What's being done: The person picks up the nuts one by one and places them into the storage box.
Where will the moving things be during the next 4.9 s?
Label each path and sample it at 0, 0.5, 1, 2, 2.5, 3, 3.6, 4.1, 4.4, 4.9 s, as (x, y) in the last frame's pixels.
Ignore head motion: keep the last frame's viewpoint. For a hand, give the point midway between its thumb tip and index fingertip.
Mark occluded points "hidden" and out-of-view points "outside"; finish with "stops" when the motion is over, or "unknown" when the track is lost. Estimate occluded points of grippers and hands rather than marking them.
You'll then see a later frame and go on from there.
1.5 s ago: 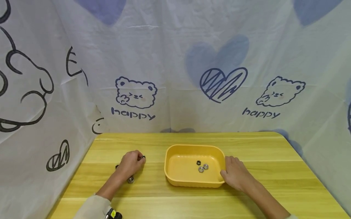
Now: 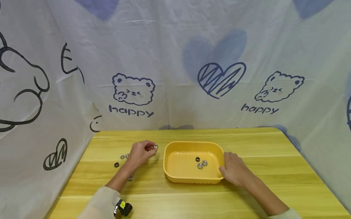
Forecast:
black hex nut: (156, 147) (159, 147) (165, 145) (176, 146) (181, 146) (187, 148) (193, 153) (193, 158) (193, 160) (193, 161)
left hand: (156, 145) (159, 146) (164, 146) (174, 145) (180, 146) (184, 148) (190, 153) (190, 156) (189, 158) (190, 159)

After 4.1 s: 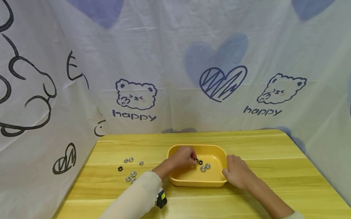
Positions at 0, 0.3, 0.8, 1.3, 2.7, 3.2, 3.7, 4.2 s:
left hand: (193, 159) (192, 161) (193, 162) (193, 162) (190, 161) (188, 157) (180, 154) (172, 155)

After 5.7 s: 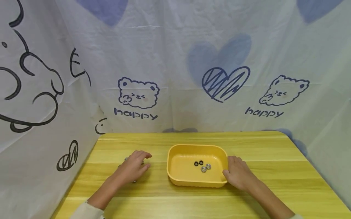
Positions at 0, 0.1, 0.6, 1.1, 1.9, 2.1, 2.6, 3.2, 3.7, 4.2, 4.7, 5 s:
small silver hex nut: (141, 162) (141, 162) (141, 162) (141, 162) (142, 162) (141, 161) (142, 162) (143, 161) (144, 160) (148, 157) (154, 154) (158, 152)
left hand: (151, 158) (150, 159) (146, 159) (144, 160) (144, 160) (144, 160) (143, 160) (143, 160) (145, 158) (149, 156) (155, 152) (159, 151)

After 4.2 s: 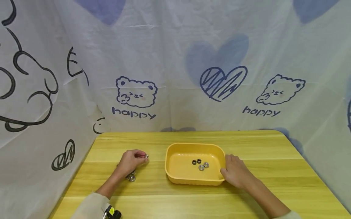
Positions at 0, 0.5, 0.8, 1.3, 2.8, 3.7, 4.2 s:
small silver hex nut: (146, 156) (152, 152) (156, 151) (163, 149) (185, 150) (192, 162) (194, 167)
left hand: (148, 155) (154, 151) (157, 149) (163, 148) (184, 151) (191, 162) (193, 165)

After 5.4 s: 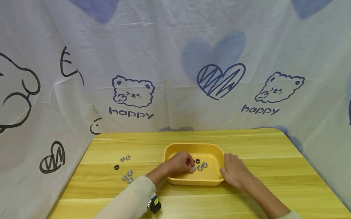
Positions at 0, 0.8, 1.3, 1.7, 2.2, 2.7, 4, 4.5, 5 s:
left hand: (192, 166) (187, 157) (172, 154) (158, 157) (147, 161) (140, 165) (134, 179) stops

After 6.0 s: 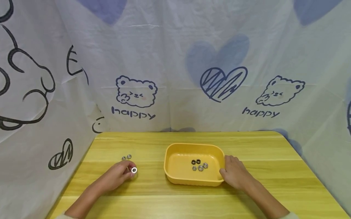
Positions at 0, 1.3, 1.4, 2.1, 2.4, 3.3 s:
large silver hex nut: (134, 170) (157, 157) (158, 157) (172, 153) (178, 153) (190, 151)
left hand: (137, 168) (158, 155) (159, 155) (173, 153) (178, 153) (190, 151)

